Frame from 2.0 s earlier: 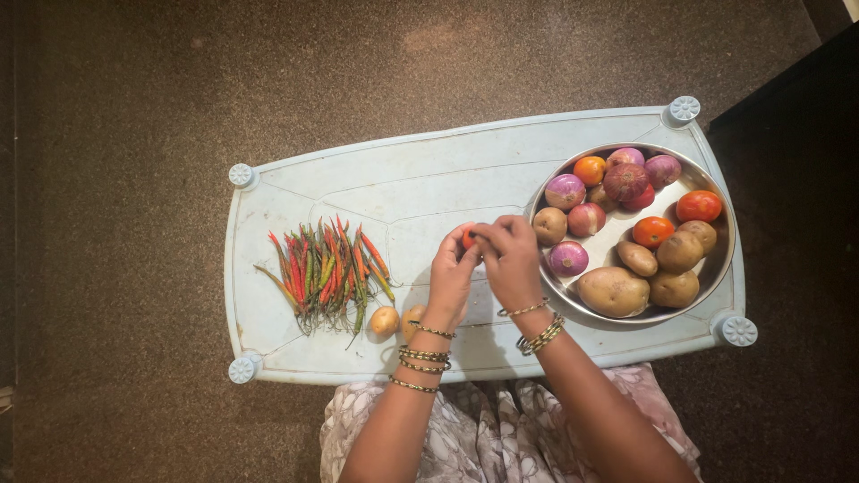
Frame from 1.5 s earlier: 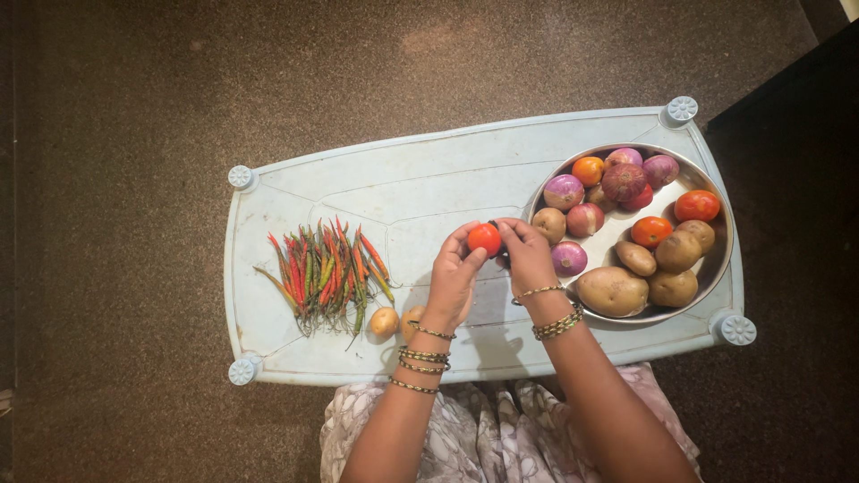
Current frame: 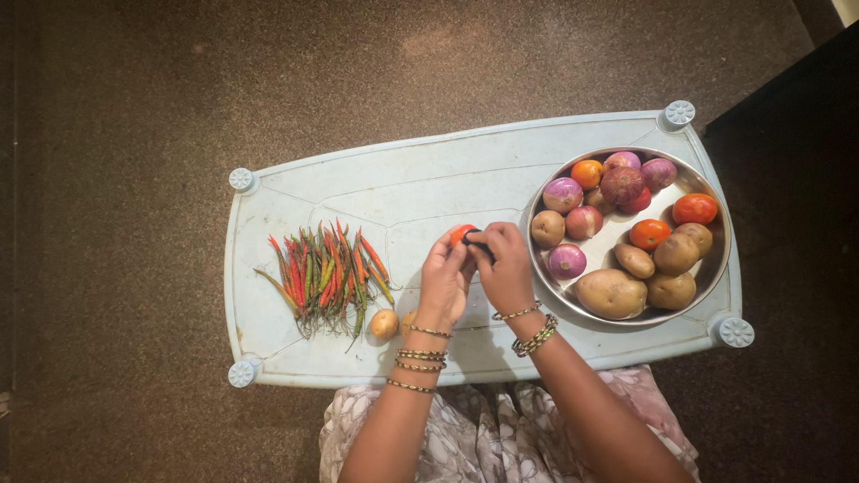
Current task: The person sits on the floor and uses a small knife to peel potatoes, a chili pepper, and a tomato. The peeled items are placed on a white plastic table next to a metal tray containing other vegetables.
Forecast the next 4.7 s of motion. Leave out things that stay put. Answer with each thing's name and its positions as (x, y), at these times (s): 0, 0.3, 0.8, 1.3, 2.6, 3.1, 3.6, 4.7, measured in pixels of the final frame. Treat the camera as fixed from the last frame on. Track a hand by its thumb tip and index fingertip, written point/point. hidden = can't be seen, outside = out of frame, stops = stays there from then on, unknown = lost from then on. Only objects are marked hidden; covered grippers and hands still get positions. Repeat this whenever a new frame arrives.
small red tomato: (464, 239) (457, 238) (485, 247) hidden (477, 251) (481, 249) (483, 246) (470, 255)
small black cloth: (472, 240) (469, 248) (500, 246) (465, 256) hidden hidden hidden (472, 270)
left hand: (461, 245)/(462, 230) (446, 240)/(452, 231) (477, 251)/(481, 232) (475, 257)/(472, 233) (488, 262)/(483, 235) (488, 259)/(481, 233) (486, 258)/(478, 231) (454, 247)/(469, 246)
right hand: (473, 249)/(474, 238) (469, 255)/(469, 245) (500, 231)/(491, 230) (473, 251)/(466, 242) (484, 238)/(483, 234) (491, 232)/(490, 231) (501, 228)/(493, 231) (475, 277)/(472, 272)

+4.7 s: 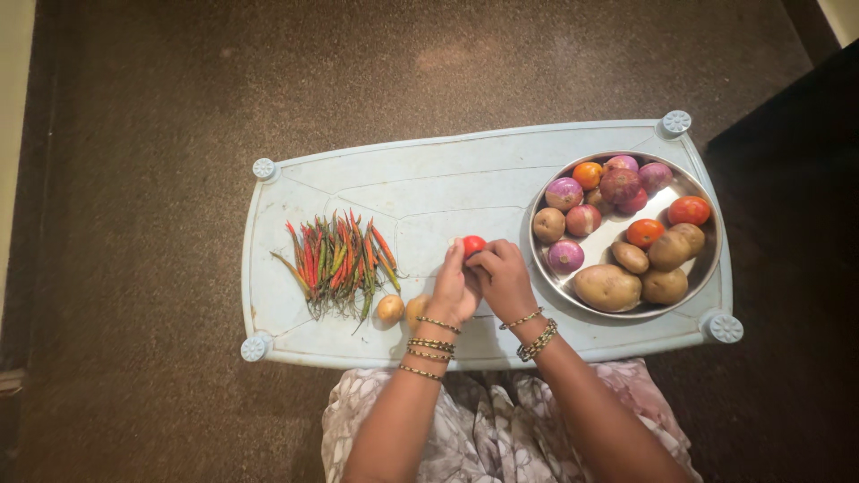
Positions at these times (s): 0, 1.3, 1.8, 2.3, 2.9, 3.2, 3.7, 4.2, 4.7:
small red tomato: (471, 248) hidden (463, 209) stops
yellow-orange tomato: (588, 176) (588, 176) (590, 183) (572, 205) (494, 275) (495, 271) (497, 263) (491, 249) (501, 267)
small black cloth: (472, 262) hidden hidden hidden (528, 264) (507, 265) (534, 247) (495, 257) (512, 248)
left hand: (456, 241)/(471, 241) (514, 182)/(498, 156) (581, 187)/(585, 178) (577, 225)/(577, 185) (482, 270)/(497, 261) (484, 252)/(500, 251) (481, 250)/(498, 242) (475, 239)/(494, 235) (491, 247)/(507, 248)
right hand: (475, 269)/(472, 264) (478, 333)/(475, 334) (464, 328)/(468, 312) (478, 328)/(472, 324) (522, 266)/(517, 254) (504, 269)/(502, 258) (536, 246)/(535, 232) (494, 266)/(492, 255) (516, 249)/(512, 244)

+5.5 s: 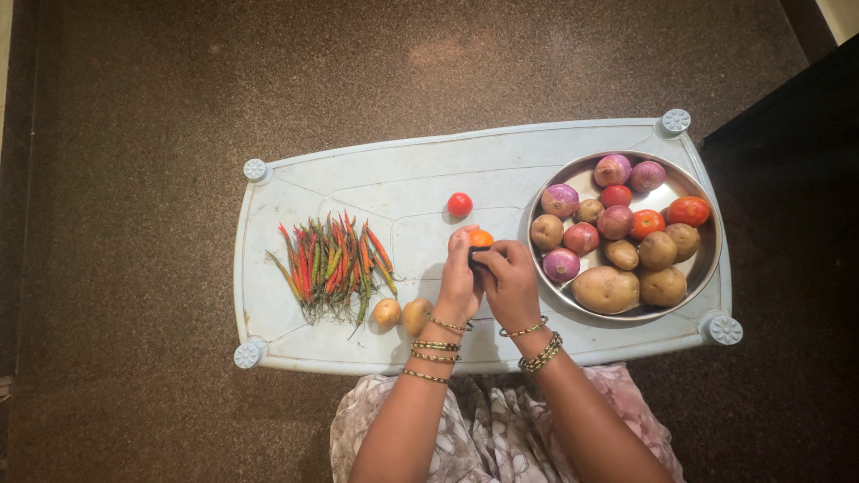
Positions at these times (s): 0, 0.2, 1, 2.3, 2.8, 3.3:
yellow-orange tomato: (479, 243) (481, 243) (490, 243) (484, 243) (508, 258) (486, 245)
small black cloth: (479, 258) (495, 248) (494, 255) (485, 257) (512, 244) (505, 247)
left hand: (460, 236)/(475, 229) (478, 239)/(489, 233) (472, 234)/(487, 230) (469, 236)/(480, 229) (503, 248)/(509, 240) (469, 237)/(487, 231)
right hand: (482, 269)/(478, 257) (495, 255)/(495, 244) (494, 258)/(493, 248) (492, 267)/(484, 257) (519, 240)/(514, 234) (502, 251)/(504, 242)

